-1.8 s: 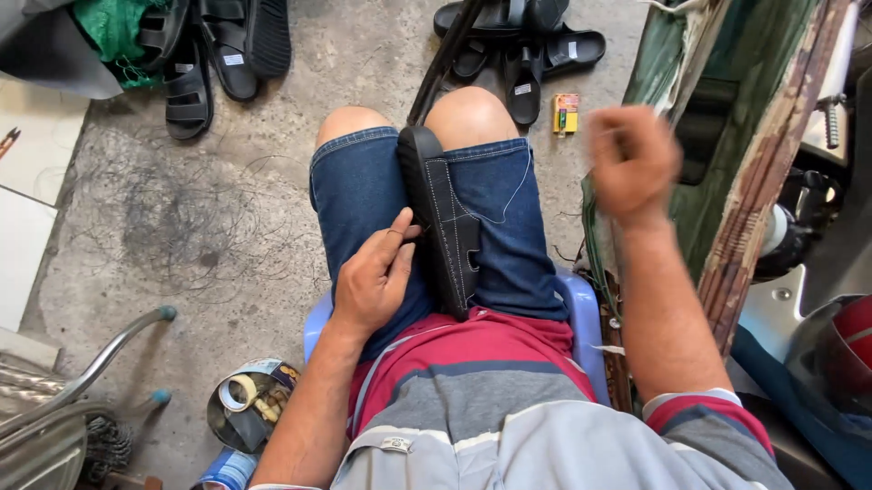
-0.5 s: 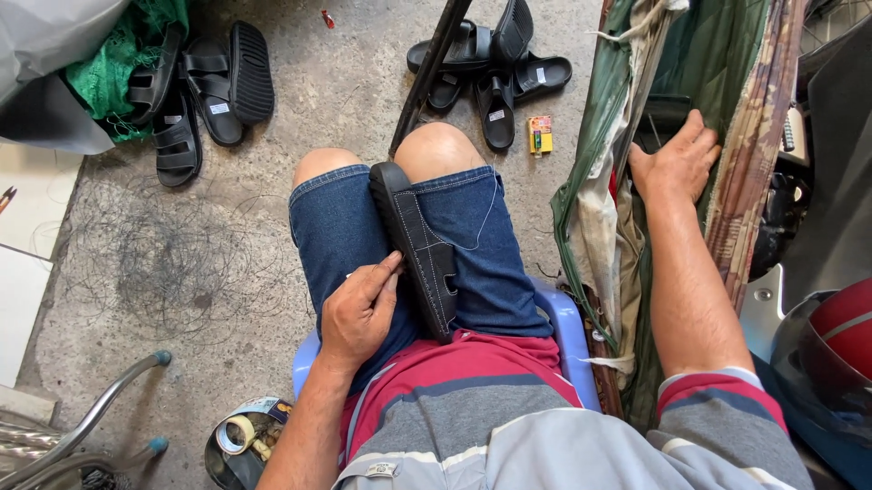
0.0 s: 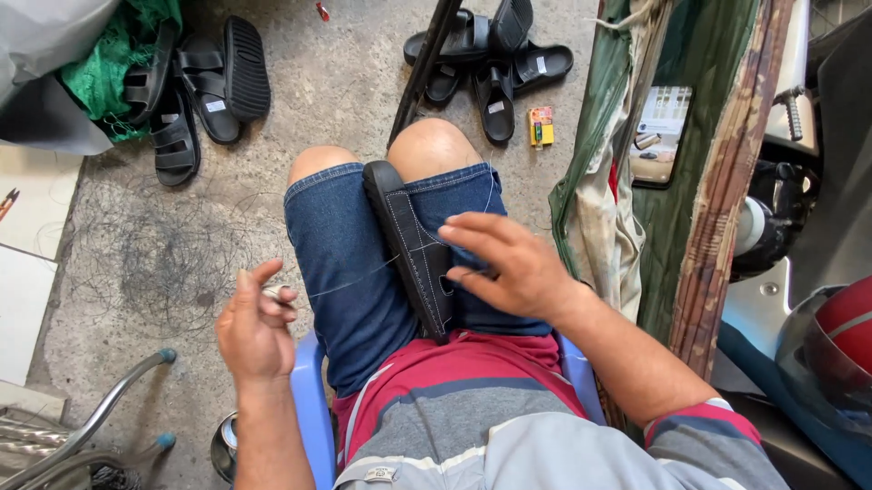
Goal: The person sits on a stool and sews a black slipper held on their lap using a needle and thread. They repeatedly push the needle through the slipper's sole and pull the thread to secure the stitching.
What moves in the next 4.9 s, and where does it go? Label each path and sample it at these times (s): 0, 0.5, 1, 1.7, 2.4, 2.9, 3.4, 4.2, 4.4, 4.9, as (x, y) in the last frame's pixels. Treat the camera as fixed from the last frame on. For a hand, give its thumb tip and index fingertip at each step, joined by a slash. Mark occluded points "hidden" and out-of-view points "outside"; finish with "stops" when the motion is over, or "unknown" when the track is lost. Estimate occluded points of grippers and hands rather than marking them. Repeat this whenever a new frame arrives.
sewing awl needle: hidden (437, 261) (485, 335) (409, 241) (408, 241) (408, 243) (408, 246) (386, 244) (384, 244) (396, 243)
thin sewing thread: (352, 279) (348, 270) (384, 256) (431, 278) (431, 278) hidden hidden (381, 282) (384, 275) (391, 254)
left hand: (240, 277)/(274, 285) (265, 284)/(257, 271) (375, 277)/(365, 245) (405, 280)/(377, 223) (405, 278)/(379, 222) (414, 277)/(383, 217) (412, 280)/(375, 225) (358, 316)/(364, 308) (369, 292)/(372, 292) (389, 269)/(374, 246)
right hand: (451, 272)/(444, 234) (445, 266)/(442, 259) (480, 351)/(474, 348) (449, 240)/(407, 234) (447, 240)/(408, 233) (445, 252)/(410, 236) (428, 239)/(409, 238) (416, 244)/(401, 242) (413, 246)/(395, 238) (417, 248)/(391, 228)

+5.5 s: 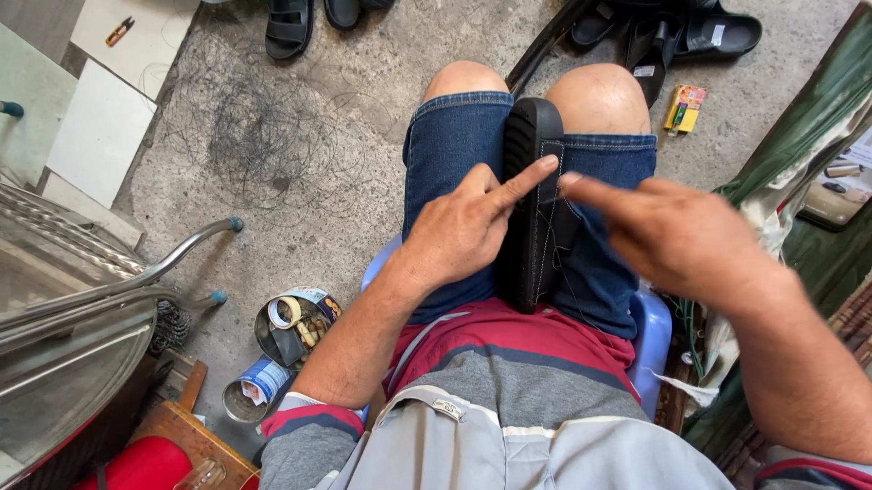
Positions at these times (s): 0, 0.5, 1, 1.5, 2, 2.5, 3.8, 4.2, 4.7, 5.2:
sewing awl needle: (559, 197) (597, 216) (550, 212) (531, 219) (641, 236) hidden (592, 209) (564, 204) (547, 195) (547, 193)
thin sewing thread: (556, 238) (572, 210) (545, 207) (542, 208) (559, 222) (586, 205) (514, 214) (503, 204) hidden hidden
left hand: (506, 211)/(548, 160) (554, 216)/(554, 197) (536, 207)/(544, 193) (527, 237)/(533, 232) (529, 237)/(532, 231) (513, 244)/(518, 215) (493, 225)/(509, 192) (465, 198)/(463, 162) (525, 221)/(523, 155) (526, 221)/(524, 157)
right hand: (609, 231)/(569, 181) (626, 241)/(597, 184) (550, 221)/(546, 235) (556, 222)/(563, 219) (583, 237)/(581, 217) (830, 122)/(826, 124) (562, 214)/(560, 201) (611, 221)/(573, 197) (592, 203)/(551, 186) (589, 207)/(552, 185)

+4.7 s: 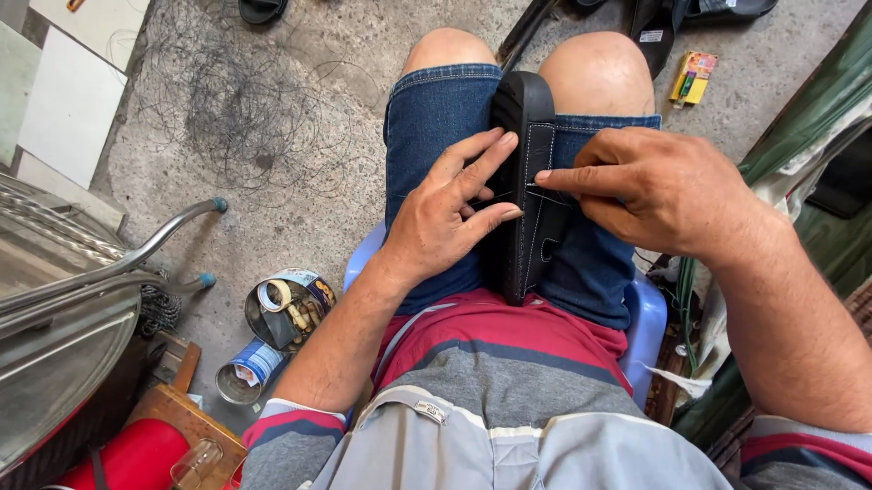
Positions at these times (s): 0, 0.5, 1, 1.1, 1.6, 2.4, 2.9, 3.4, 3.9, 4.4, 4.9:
sewing awl needle: (537, 185) (537, 183) (541, 188) (540, 187) (530, 190) (533, 184) (543, 190) (541, 191) (671, 180) (604, 199) (542, 200)
thin sewing thread: hidden hidden hidden hidden hidden (506, 204) (516, 195) (511, 195) (593, 206) (570, 203) (539, 204)
left hand: (512, 214)/(510, 142) (513, 213)/(510, 144) (524, 217)/(517, 150) (523, 217)/(515, 151) (518, 218)/(507, 151) (490, 231)/(498, 225) (504, 213)/(495, 169) (500, 209)/(496, 157) (503, 207)/(532, 139) (549, 198)/(549, 177) (524, 211)/(525, 200)
right hand: (586, 194)/(541, 176) (582, 198)/(542, 174) (575, 190)/(547, 181) (574, 187)/(547, 183) (555, 190)/(535, 192) (550, 201)/(536, 156) (559, 199)/(539, 140) (560, 201)/(539, 136) (667, 208)/(646, 114) (626, 237)/(625, 126) (560, 200)/(568, 197)

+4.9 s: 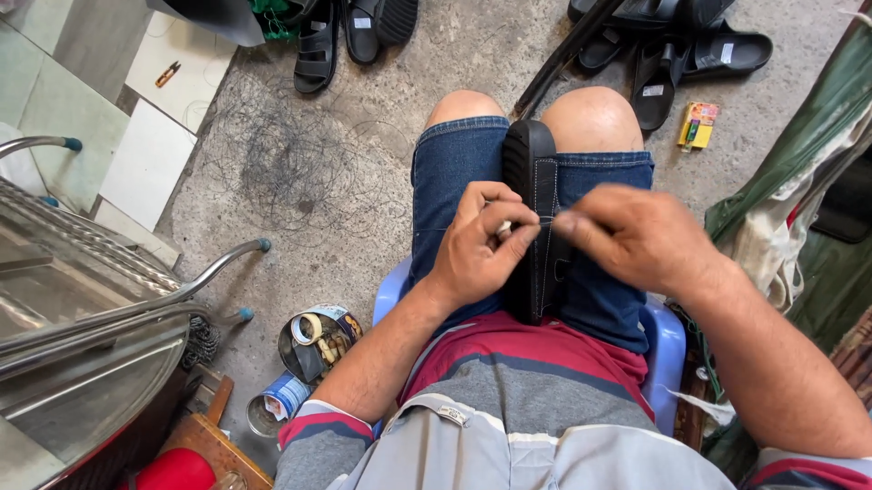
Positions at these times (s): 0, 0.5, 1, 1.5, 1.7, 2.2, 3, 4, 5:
sewing awl needle: (548, 219) (562, 207) (576, 194) (578, 199) (567, 198) (547, 204) stops
thin sewing thread: (545, 222) (555, 222) (550, 231) (550, 251) (528, 242) (474, 218) hidden hidden (523, 209)
left hand: (532, 228)/(532, 218) (516, 231)/(518, 220) (501, 235)/(515, 234) (522, 237)/(512, 184) (505, 216)/(515, 187) (427, 191)/(423, 171) (529, 229)/(520, 159) (520, 227)/(503, 175) (515, 225)/(509, 181)
right hand: (563, 218)/(571, 217) (706, 217)/(724, 211) (564, 200)/(563, 192) (556, 195)/(550, 186) (556, 197)/(550, 187) (590, 212)/(548, 195) (577, 216)/(547, 195) (569, 207)/(559, 199) (567, 208)/(550, 163)

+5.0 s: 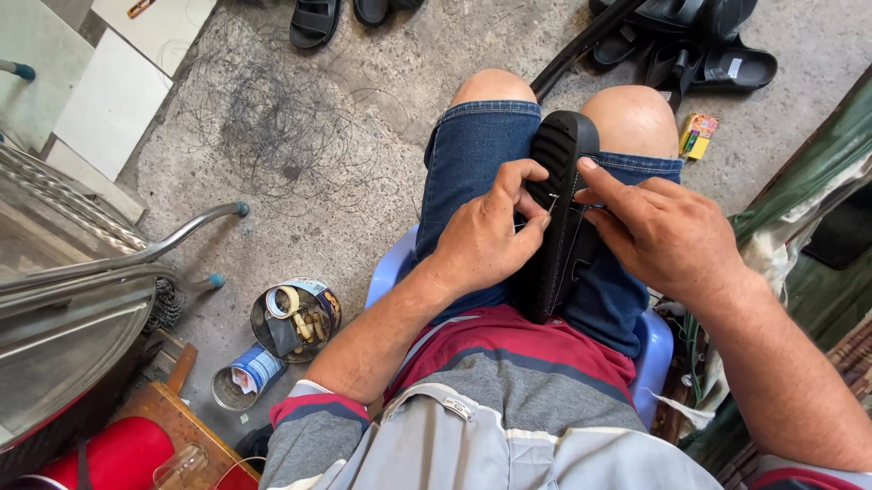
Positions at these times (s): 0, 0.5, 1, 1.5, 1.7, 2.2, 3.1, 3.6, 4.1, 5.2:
black slipper with white stitching: (559, 216) (564, 239) (564, 238) (561, 240) (563, 238) (560, 230) (560, 219) (565, 218) (566, 222) (565, 213)
sewing awl needle: (576, 204) (580, 210) (605, 204) (630, 199) (640, 197) (581, 203) (574, 215) outside (608, 189) (618, 193)
thin sewing thread: (550, 207) (583, 213) (622, 220) (585, 207) (583, 213) (571, 213) (579, 200) (595, 212) (544, 216) (490, 193)
left hand: (539, 223)/(539, 176) (534, 211)/(586, 161) (588, 219)/(598, 184) (573, 203)/(582, 196) (563, 197)/(570, 189) (560, 238)/(567, 227) (558, 233)/(568, 226) (549, 235)/(556, 213) (518, 246)/(533, 248) (423, 150)/(424, 140)
right hand: (594, 212)/(586, 164) (626, 238)/(597, 169) (697, 220)/(681, 151) (589, 212)/(590, 188) (606, 194)/(602, 192) (589, 217)/(591, 183) (583, 219)/(592, 211) (775, 152)/(780, 155) (599, 189)/(597, 172) (652, 217)/(617, 186)

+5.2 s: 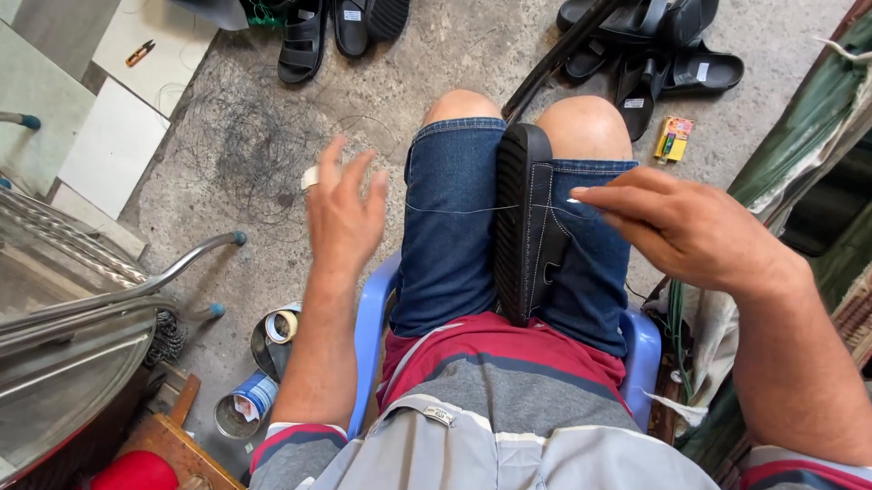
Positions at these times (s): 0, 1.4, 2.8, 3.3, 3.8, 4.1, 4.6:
sewing awl needle: (575, 201) (536, 205) (529, 200) (534, 200) (535, 195) (556, 208) (593, 230)
thin sewing thread: (461, 210) hidden (498, 213) (503, 198) (541, 206) (565, 211) (559, 193)
left hand: (393, 174)/(395, 164) (523, 234)/(518, 167) (464, 238)/(471, 232) (498, 210)/(484, 184) (506, 208)/(536, 147) (516, 207)/(537, 156) (541, 203)/(544, 190)
right hand: (608, 222)/(574, 195) (564, 221)/(541, 199) (545, 207)/(525, 178) (545, 212)/(530, 173) (582, 231)/(539, 173) (633, 213)/(594, 160) (595, 250)/(572, 180)

